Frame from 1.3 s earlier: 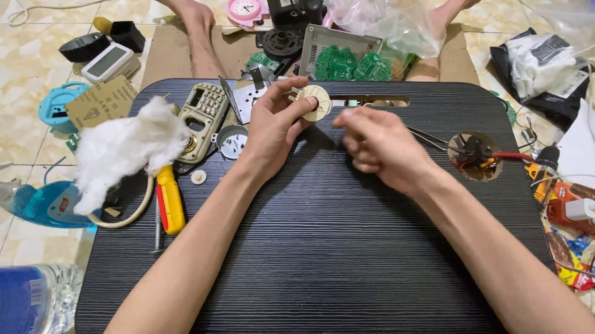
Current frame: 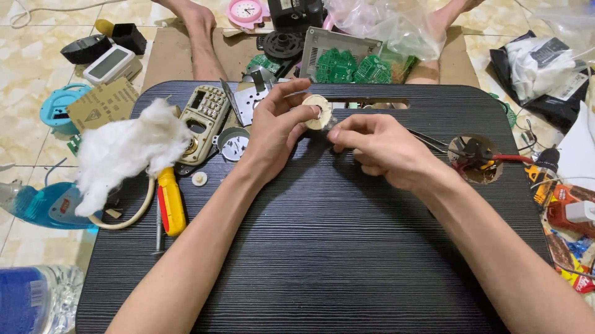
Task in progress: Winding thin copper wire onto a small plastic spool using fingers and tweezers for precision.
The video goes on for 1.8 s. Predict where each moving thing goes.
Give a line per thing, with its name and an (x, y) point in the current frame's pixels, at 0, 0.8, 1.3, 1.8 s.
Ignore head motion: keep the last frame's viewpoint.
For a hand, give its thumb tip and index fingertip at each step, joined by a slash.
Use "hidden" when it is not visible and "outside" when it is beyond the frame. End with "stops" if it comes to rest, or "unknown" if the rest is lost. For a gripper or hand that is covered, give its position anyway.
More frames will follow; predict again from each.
right hand: (329, 134)/(333, 140) (351, 121)/(342, 126) (369, 93)/(359, 98) (396, 82)/(383, 84)

